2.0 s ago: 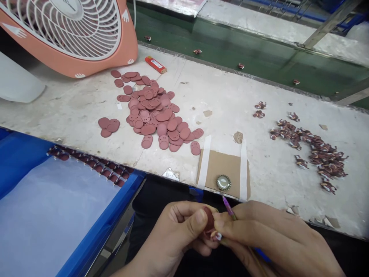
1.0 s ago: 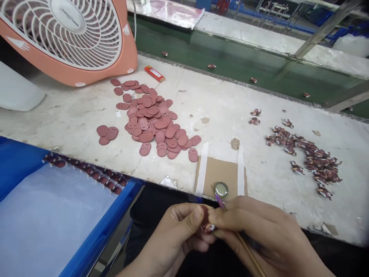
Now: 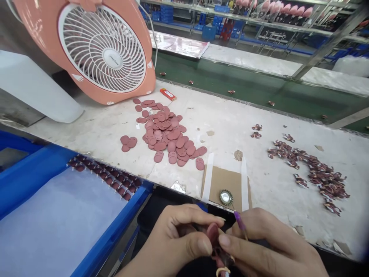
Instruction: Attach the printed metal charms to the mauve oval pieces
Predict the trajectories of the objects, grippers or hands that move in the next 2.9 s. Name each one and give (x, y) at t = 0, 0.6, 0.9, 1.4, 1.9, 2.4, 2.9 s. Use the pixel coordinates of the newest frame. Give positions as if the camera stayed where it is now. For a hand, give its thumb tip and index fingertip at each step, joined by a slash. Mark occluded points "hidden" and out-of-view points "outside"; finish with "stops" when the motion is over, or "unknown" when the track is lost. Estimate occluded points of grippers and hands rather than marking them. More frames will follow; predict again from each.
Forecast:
wooden glue stick with purple needle tip: hidden (216, 210) (221, 213) (232, 218) (241, 225) (247, 223) (247, 235)
mauve oval piece: (213, 233) (194, 197) (172, 193) (195, 207) (202, 213) (197, 220) (200, 217)
printed metal charm: (221, 263) (184, 208) (161, 202) (203, 219) (212, 226) (206, 225) (207, 219)
left hand: (215, 239)/(221, 221) (192, 211)/(181, 207) (169, 203)/(159, 203) (174, 216)/(166, 205) (189, 207)/(199, 216) (195, 204)/(209, 223) (199, 206)/(207, 217)

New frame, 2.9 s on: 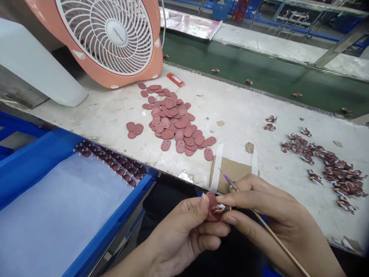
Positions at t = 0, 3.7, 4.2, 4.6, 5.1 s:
wooden glue stick with purple needle tip: (268, 229) (142, 218) (159, 209) (165, 201) (158, 190)
right hand: (227, 210)/(218, 203) (124, 218)/(119, 208) (147, 204)/(136, 204) (159, 200)/(146, 200) (153, 208)/(148, 198)

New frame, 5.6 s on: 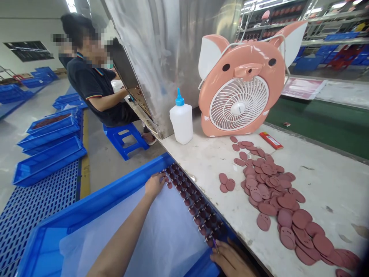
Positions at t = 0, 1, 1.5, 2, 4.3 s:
wooden glue stick with purple needle tip: (222, 255) (220, 253) (219, 249) (217, 248) hidden
mauve oval piece: (230, 185) (230, 185) (230, 185) (230, 185) outside

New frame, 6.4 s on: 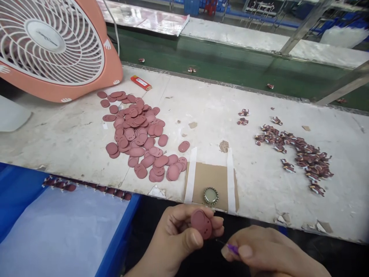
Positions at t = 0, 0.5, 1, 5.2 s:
wooden glue stick with purple needle tip: hidden hidden (295, 220) (254, 209)
mauve oval piece: (201, 224) (200, 227) (189, 219) (173, 225)
left hand: (203, 235)/(208, 216) (206, 239)/(208, 218) (191, 225)/(197, 210) (170, 223)/(184, 214)

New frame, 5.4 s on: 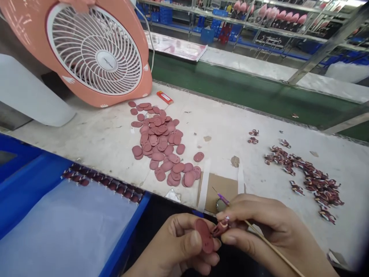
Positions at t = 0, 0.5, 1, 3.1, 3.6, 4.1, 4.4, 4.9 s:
wooden glue stick with purple needle tip: (266, 242) (263, 255) (260, 253) hidden hidden (242, 241) (257, 266) outside
mauve oval piece: (204, 236) (205, 240) (205, 237) hidden hidden (202, 225) (202, 235) (197, 249)
printed metal charm: (221, 226) (216, 237) (214, 237) hidden hidden (211, 238) (211, 244) (199, 233)
left hand: (204, 234)/(211, 237) (206, 237)/(211, 245) (205, 230)/(212, 244) unknown
right hand: (221, 232)/(220, 226) (216, 243)/(213, 240) (214, 246)/(212, 243) unknown

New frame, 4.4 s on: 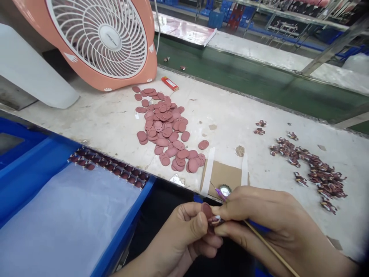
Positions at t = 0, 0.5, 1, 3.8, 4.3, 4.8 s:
wooden glue stick with purple needle tip: (262, 239) (286, 251) (270, 253) hidden (238, 217) (266, 216)
mauve oval piece: (207, 213) (202, 224) (202, 226) hidden hidden hidden
printed metal charm: (216, 220) (204, 211) (204, 214) hidden hidden hidden
mauve oval piece: (142, 135) (142, 135) (142, 135) (134, 149) (201, 203) (219, 242)
left hand: (208, 213)/(215, 223) (197, 209)/(208, 217) (195, 208)/(207, 224) (129, 147)/(134, 149) (195, 186)/(200, 205) (217, 263)/(223, 253)
right hand: (218, 222)/(215, 223) (233, 224)/(218, 207) (212, 219)/(198, 216) unknown

